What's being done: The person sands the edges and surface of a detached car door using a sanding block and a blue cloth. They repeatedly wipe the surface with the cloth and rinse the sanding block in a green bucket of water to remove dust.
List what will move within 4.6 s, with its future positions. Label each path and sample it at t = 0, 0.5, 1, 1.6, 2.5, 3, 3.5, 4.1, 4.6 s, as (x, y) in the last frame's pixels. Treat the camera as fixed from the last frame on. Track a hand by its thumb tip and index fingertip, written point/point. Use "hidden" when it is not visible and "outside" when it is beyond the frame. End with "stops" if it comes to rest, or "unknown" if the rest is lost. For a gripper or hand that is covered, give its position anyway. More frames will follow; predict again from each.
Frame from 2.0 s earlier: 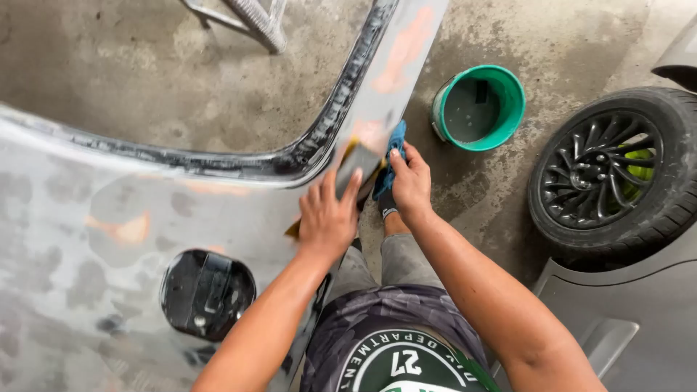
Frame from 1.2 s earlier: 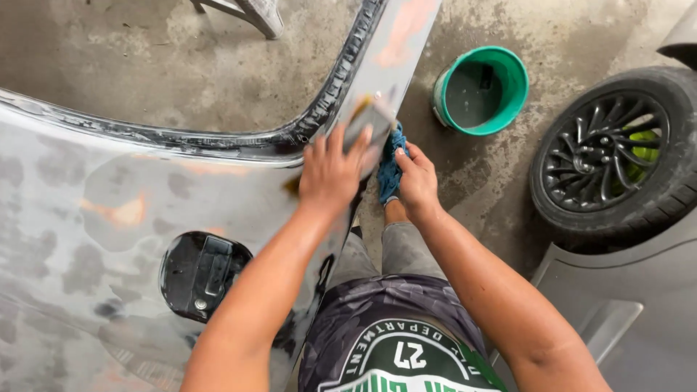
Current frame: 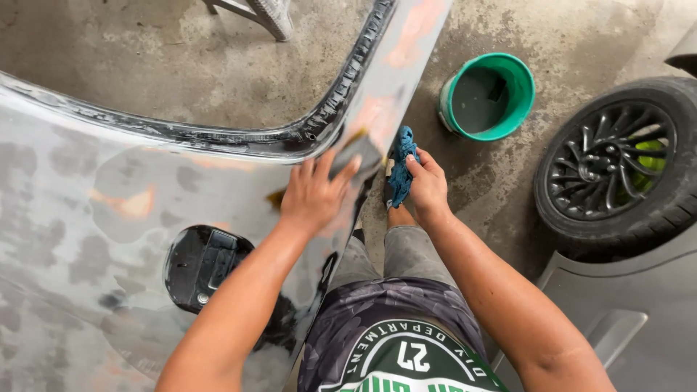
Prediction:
grey sanding block with yellow backing: (330, 176) (292, 209) (296, 211) (298, 200) (311, 175) (319, 166) (322, 160) (322, 164) (317, 172)
blue cloth: (402, 164) (400, 135) (372, 116) (371, 114) (376, 111) (380, 113) (377, 115) (375, 119) (371, 122)
left hand: (347, 186)/(360, 158) (309, 221)/(319, 199) (310, 224)/(324, 203) (312, 213)/(324, 189) (326, 182)/(343, 160) (332, 175)/(352, 151) (334, 168)/(355, 146) (330, 166)/(353, 144) (324, 175)/(351, 151)
right hand: (409, 156)/(402, 147) (399, 152)/(403, 132) (384, 133)/(379, 112) (384, 130)/(379, 111) (388, 128)/(382, 108) (391, 129)/(386, 109) (389, 132)/(383, 112) (386, 136)/(380, 114) (382, 138)/(376, 117)

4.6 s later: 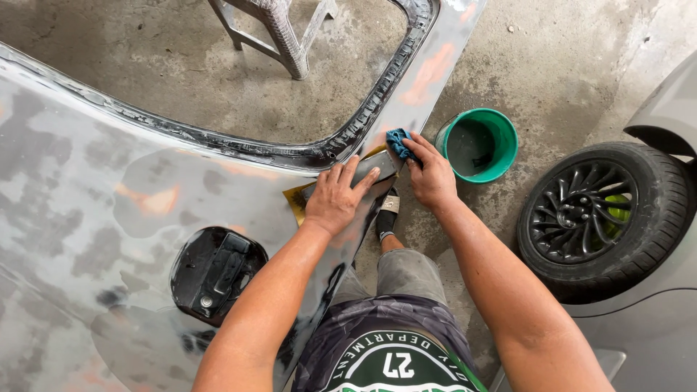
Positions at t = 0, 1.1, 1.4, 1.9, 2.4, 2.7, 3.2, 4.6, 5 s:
grey sanding block with yellow backing: (343, 185) (224, 282) (222, 276) (250, 274) (353, 156) (323, 218) (325, 214) (374, 136) (341, 205)
blue cloth: (400, 144) (299, 245) (297, 240) (326, 185) (405, 101) (409, 103) (410, 99) (438, 173) (438, 179)
left hand: (349, 188)/(377, 169) (251, 278)/(246, 253) (251, 273)/(243, 249) (277, 275)/(275, 247) (372, 163)/(379, 137) (343, 220)/(350, 193) (344, 216)/(349, 188) (398, 142)/(409, 117) (363, 214)/(375, 185)
right hand: (408, 160)/(405, 140) (295, 269)/(284, 242) (289, 271)/(274, 244) (331, 217)/(320, 194) (417, 128)/(404, 106) (420, 133)/(406, 110) (418, 129)/(407, 106) (441, 174)/(439, 157) (442, 181)/(441, 164)

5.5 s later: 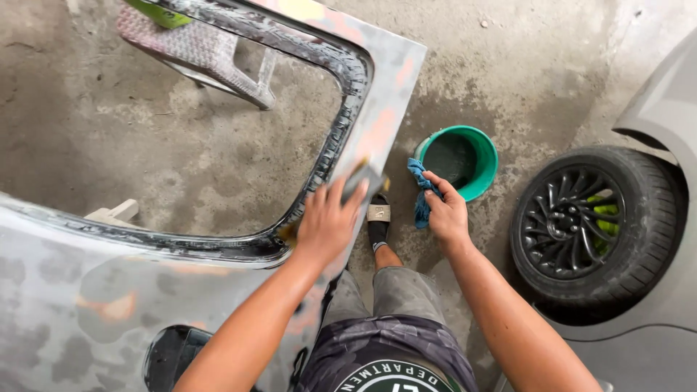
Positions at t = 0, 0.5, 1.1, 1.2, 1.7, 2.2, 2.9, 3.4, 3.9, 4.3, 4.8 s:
grey sanding block with yellow backing: (334, 207) (331, 148) (330, 138) (328, 172) (346, 141) (343, 174) (281, 280) (233, 352) (204, 381) (205, 383) (237, 311)
blue cloth: (421, 192) (384, 195) (397, 189) (400, 188) (399, 184) (398, 188) (389, 125) (336, 204) (258, 319) (245, 266) (234, 309)
left hand: (356, 209)/(366, 181) (355, 151)/(357, 120) (357, 140)/(358, 107) (352, 172)/(358, 143) (370, 140)/(373, 110) (364, 172)/(374, 145) (305, 282)/(299, 254) (251, 338)/(226, 319) (219, 368)/(193, 351) (221, 372)/(196, 355) (210, 297)/(213, 272)
right hand: (426, 191)/(422, 175) (390, 192)/(387, 175) (403, 188)/(402, 170) (407, 186)/(405, 169) (405, 181)/(404, 164) (407, 186)/(405, 171) (380, 151)/(380, 123) (318, 238)/(315, 205) (257, 359)/(226, 345) (261, 290)/(248, 274) (229, 327)/(227, 311)

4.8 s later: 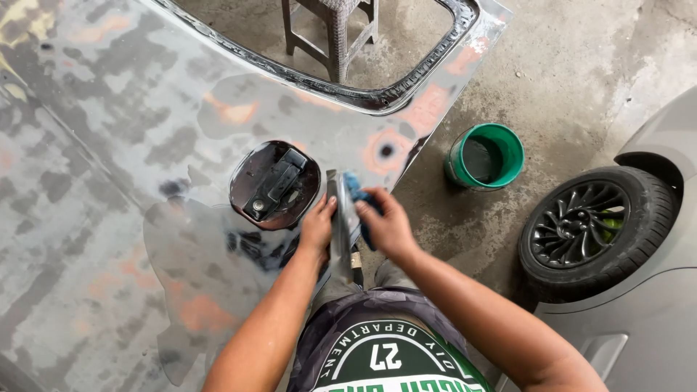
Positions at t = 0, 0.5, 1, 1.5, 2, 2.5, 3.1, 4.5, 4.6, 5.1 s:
grey sanding block with yellow backing: (341, 226) (347, 246) (313, 265) (304, 273) (309, 279) (342, 282) (407, 269) (469, 243) (464, 242) (456, 238)
blue cloth: (360, 201) (390, 167) (360, 202) (333, 254) (399, 161) (438, 238) (524, 248) (523, 210) (525, 210) (510, 184)
left hand: (332, 199)/(334, 189) (344, 218)/(357, 210) (309, 240)/(314, 225) (300, 247)/(305, 232) (307, 254)/(308, 238) (344, 256)/(346, 240) (416, 243)/(414, 227) (478, 217)/(477, 211) (475, 217)/(473, 211) (463, 210)/(459, 204)
right hand: (359, 206)/(358, 198) (397, 158)/(394, 158) (398, 191)/(405, 173) (330, 290)/(321, 264) (397, 192)/(389, 166) (440, 239)/(445, 227) (544, 249)/(539, 235) (539, 202)/(536, 197) (542, 202)/(540, 197) (532, 190)/(531, 181)

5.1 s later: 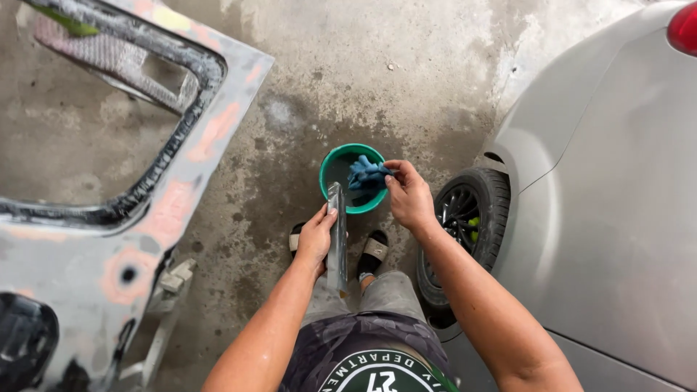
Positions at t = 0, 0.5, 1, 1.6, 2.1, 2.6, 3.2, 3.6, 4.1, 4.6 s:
grey sanding block with yellow backing: (337, 237) (341, 237) (353, 235) (390, 206) (416, 189) (427, 192) (425, 190) (414, 188) (411, 212) (388, 203)
blue cloth: (367, 175) (374, 165) (374, 165) (374, 165) (442, 139) (449, 116) (451, 121) (453, 126) (423, 141) (366, 190)
left hand: (334, 210)/(335, 199) (340, 211)/(341, 201) (352, 211)/(353, 201) (388, 187)/(386, 183) (413, 172)/(413, 168) (422, 174)/(424, 171) (423, 173)/(421, 169) (414, 176)/(411, 171) (408, 189)/(408, 180) (385, 178)/(383, 168)
right hand: (388, 177)/(386, 167) (408, 209)/(414, 190) (391, 220)/(394, 203) (420, 188)/(430, 171) (444, 183)/(444, 179) (430, 162)/(436, 166) (443, 184)/(448, 177) (464, 195)/(466, 192) (421, 185)/(418, 178) (392, 169)/(395, 163)

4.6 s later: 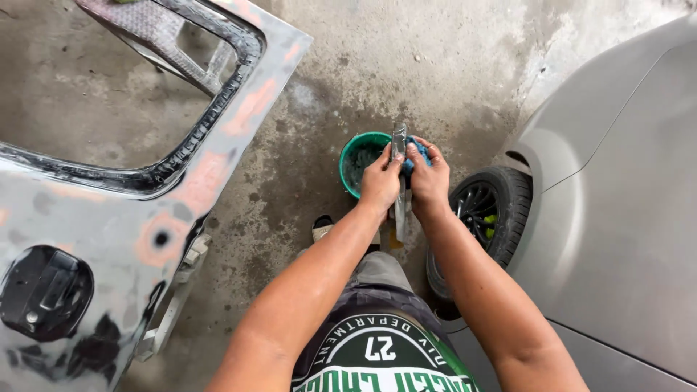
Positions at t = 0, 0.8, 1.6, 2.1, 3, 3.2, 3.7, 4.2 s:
grey sanding block with yellow backing: (400, 183) (412, 183) (331, 190) (237, 246) (273, 201) (293, 182) (296, 175) (296, 170)
blue cloth: (415, 157) (448, 135) (409, 135) (253, 130) (268, 178) (321, 138) (219, 190) (213, 211)
left hand: (400, 155)/(396, 145) (418, 152)/(414, 141) (338, 165)/(327, 150) (238, 223)/(223, 205) (289, 193)/(276, 170) (314, 178)/(302, 150) (257, 185)/(246, 178) (262, 221)/(241, 203)
right hand: (409, 146)/(411, 139) (436, 120)/(437, 130) (415, 125)/(418, 124) (281, 162)/(276, 137) (334, 191)/(319, 177) (365, 147)/(365, 133) (298, 181)/(304, 150) (286, 179)/(295, 133)

